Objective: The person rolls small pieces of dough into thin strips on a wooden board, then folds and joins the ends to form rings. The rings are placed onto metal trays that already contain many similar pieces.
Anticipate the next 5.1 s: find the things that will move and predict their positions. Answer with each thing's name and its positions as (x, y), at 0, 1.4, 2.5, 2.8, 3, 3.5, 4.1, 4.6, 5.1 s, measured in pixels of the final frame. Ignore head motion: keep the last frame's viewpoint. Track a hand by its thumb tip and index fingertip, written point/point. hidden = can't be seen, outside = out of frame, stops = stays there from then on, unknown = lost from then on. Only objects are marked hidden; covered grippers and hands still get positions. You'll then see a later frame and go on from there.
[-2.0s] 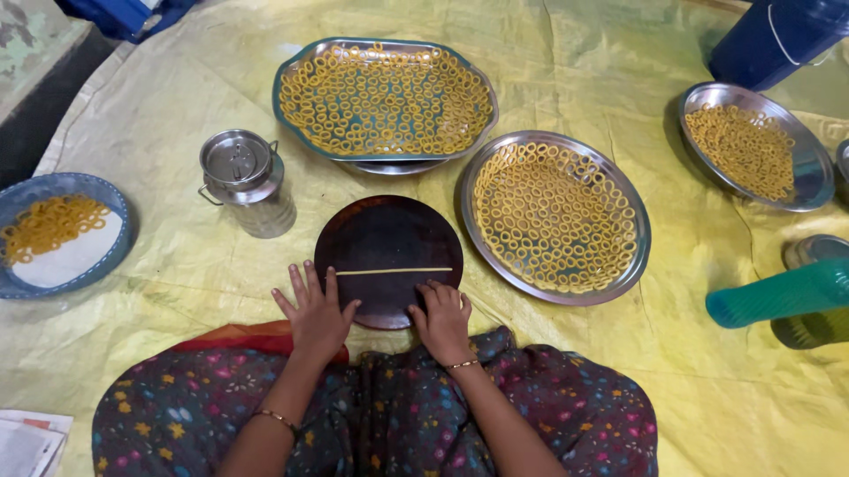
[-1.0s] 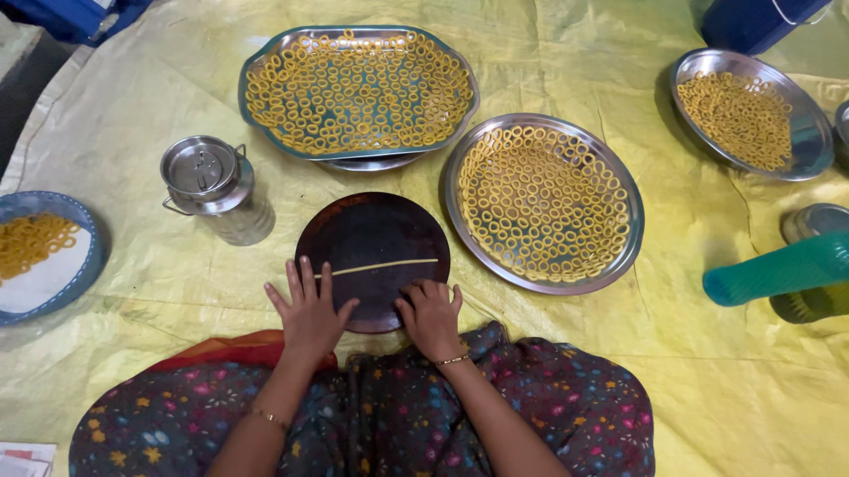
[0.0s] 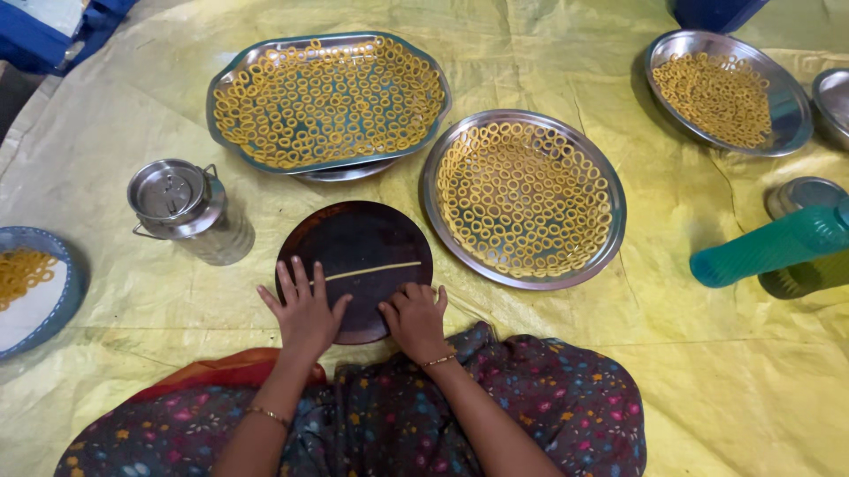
left hand: (348, 297)/(315, 262) (369, 292)/(343, 256) (383, 297)/(354, 260) (390, 303)/(364, 265) (401, 322)/(376, 282) (407, 311)/(387, 269) (419, 308)/(398, 268) (422, 287)/(396, 250) (422, 294)/(402, 254)
right hand: (382, 306)/(391, 303) (384, 305)/(389, 303) (434, 265)/(430, 269) (440, 262)/(434, 266) (439, 262)/(435, 268) (441, 261)/(434, 265) (445, 260)/(437, 263) (448, 260)/(438, 263) (439, 265)/(435, 266)

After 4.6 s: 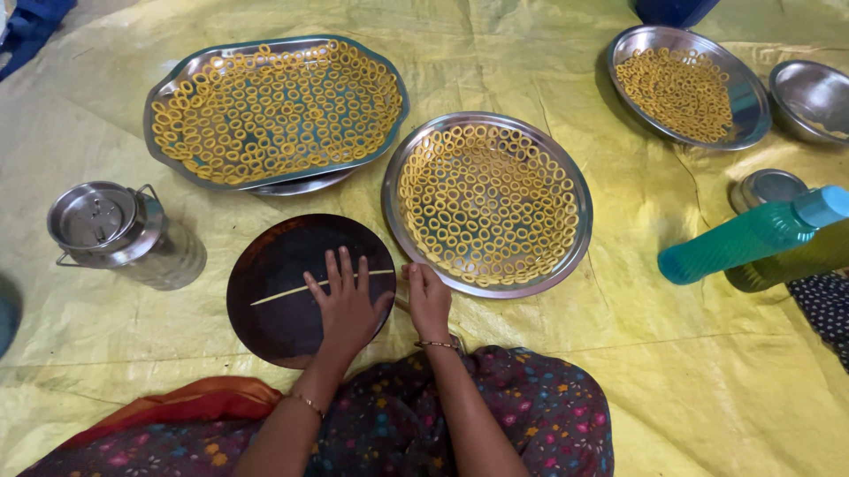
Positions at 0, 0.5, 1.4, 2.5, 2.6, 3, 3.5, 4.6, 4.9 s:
thin yellow dough strip: (322, 284) (324, 288) (327, 300) (327, 298) (327, 299) (327, 303) (328, 304) (321, 313) (320, 312)
left hand: (390, 294)/(361, 256) (390, 301)/(368, 261) (333, 324)/(325, 303) (349, 282)/(351, 287) (349, 285)/(353, 286) (355, 292)/(359, 291) (355, 296)/(354, 294) (351, 299)/(354, 303) (352, 299)/(355, 302)
right hand: (415, 265)/(406, 269) (406, 271)/(404, 271) (399, 284)/(397, 279) (376, 289)/(373, 282) (373, 289)/(370, 276) (365, 295)/(371, 272) (364, 299)/(372, 276) (356, 306)/(354, 296) (358, 304)/(361, 298)

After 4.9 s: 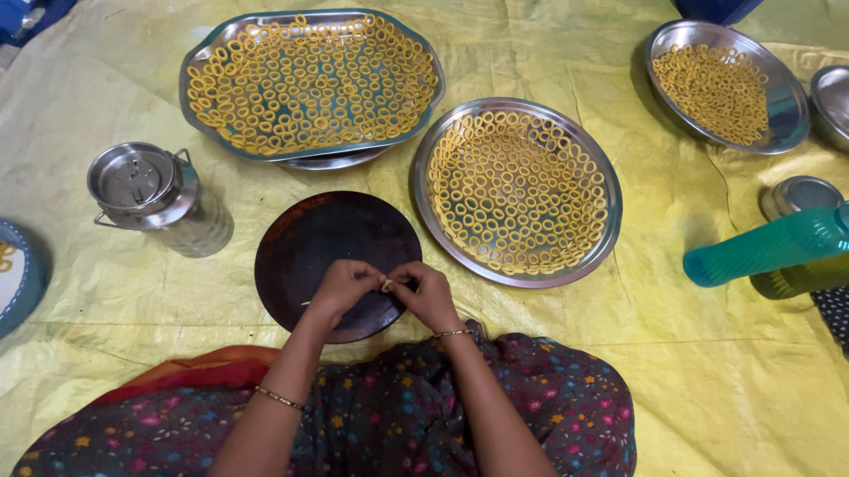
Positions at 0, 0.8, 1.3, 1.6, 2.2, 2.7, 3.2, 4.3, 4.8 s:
small yellow dough ring: (387, 285) (402, 282) (400, 273) (399, 277) (397, 279) (396, 286) (385, 275) (380, 275) (372, 277)
left hand: (381, 279)/(384, 282) (397, 276)/(395, 271) (390, 271)/(393, 271) (395, 274)/(396, 266) (386, 270)/(391, 277) (392, 283)/(396, 285) (385, 286)/(388, 276) (367, 275)/(376, 276) (362, 274)/(370, 279)
right hand: (389, 285)/(392, 278) (406, 272)/(401, 255) (408, 270)/(407, 251) (405, 273)/(405, 253) (406, 272)/(405, 255) (402, 274)/(400, 257) (407, 267)/(404, 253) (402, 274)/(399, 263) (398, 278)/(398, 268)

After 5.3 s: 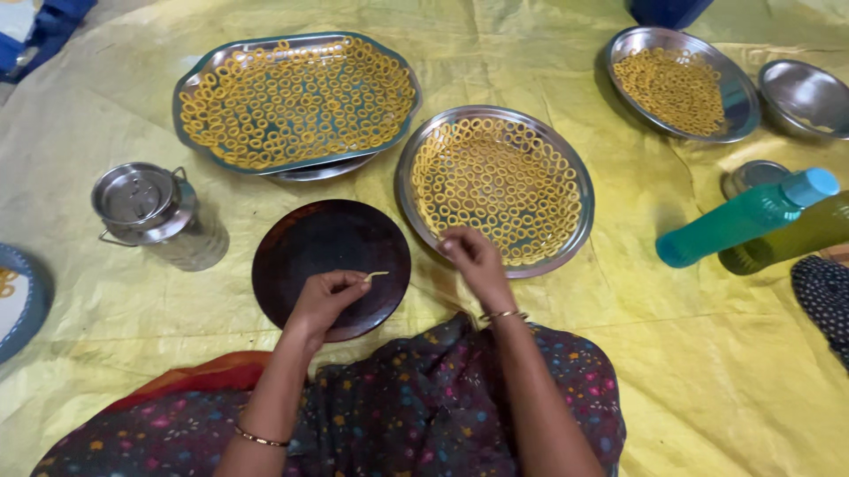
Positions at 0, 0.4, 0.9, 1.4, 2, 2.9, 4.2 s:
thin yellow dough strip: (345, 284) (345, 284) (345, 284) (345, 284) (345, 284) (331, 305) (354, 272)
small yellow dough ring: (366, 280) (403, 254) hidden hidden hidden hidden hidden
left hand: (366, 286)/(367, 286) (403, 257)/(395, 256) (427, 222)/(429, 224) (427, 230)/(425, 232) (404, 240)/(407, 235) (302, 315)/(298, 309) (348, 284)/(353, 287)
right hand: (448, 244)/(443, 237) (496, 229)/(496, 224) (495, 226)/(496, 219) (494, 226)/(495, 219) (479, 235)/(480, 224) (381, 285)/(382, 281) (380, 277)/(381, 265)

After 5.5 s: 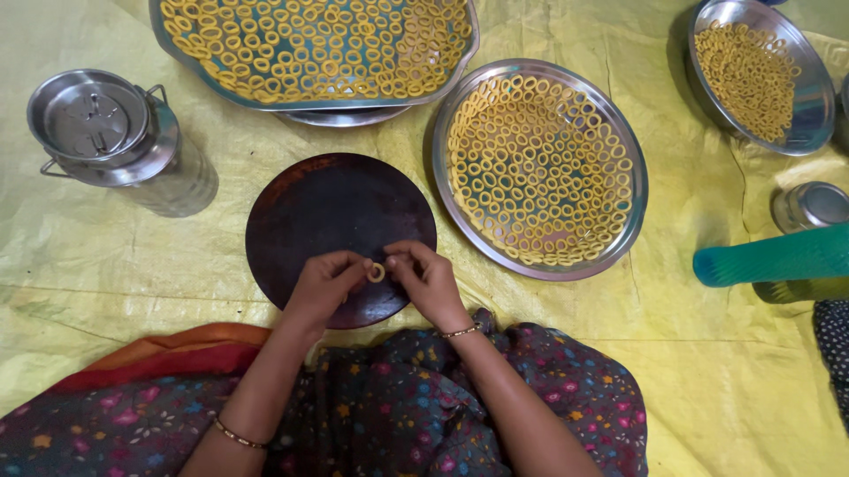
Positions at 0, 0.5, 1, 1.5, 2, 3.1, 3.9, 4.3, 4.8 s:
thin yellow dough strip: (365, 269) (364, 277) (356, 268) (348, 257) (343, 251) stops
small yellow dough ring: (375, 272) (378, 276) (390, 267) (385, 262) (371, 283) (378, 298) (372, 294) (363, 296) (350, 281)
left hand: (368, 264)/(372, 274) (372, 272)/(374, 279) (368, 269)/(367, 270) (368, 267)/(364, 257) (373, 287)/(366, 268) (365, 288)/(373, 292) (365, 291)/(373, 291) (353, 291)/(365, 292) (349, 292)/(351, 286)
right hand: (390, 261)/(387, 249) (379, 280)/(375, 270) (392, 265)/(389, 257) (414, 242)/(386, 246) (392, 260)/(373, 247) (384, 289)/(380, 267) (402, 272)/(410, 230) (404, 263)/(417, 221) (397, 267)/(408, 226)

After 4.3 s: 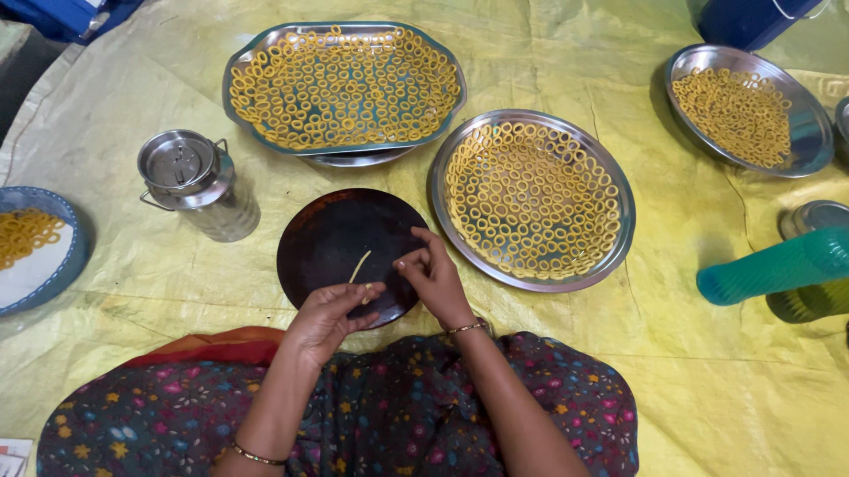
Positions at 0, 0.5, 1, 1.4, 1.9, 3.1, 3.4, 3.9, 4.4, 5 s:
left hand: (358, 287)/(370, 290) (358, 291)/(360, 287) (345, 281)/(358, 285) (350, 285)/(361, 288) (344, 283)/(356, 283) (452, 214)/(456, 216) (450, 219)/(451, 220) (451, 216)/(449, 215) (377, 244)/(369, 236) (370, 266)/(362, 252)
right hand: (401, 265)/(412, 231) (396, 269)/(405, 237) (392, 273)/(398, 244) (391, 280)/(372, 263) (387, 293)/(356, 273) (545, 212)/(543, 203) (544, 208)/(542, 199) (538, 209)/(535, 200) (525, 213)/(524, 205) (431, 252)/(429, 241)

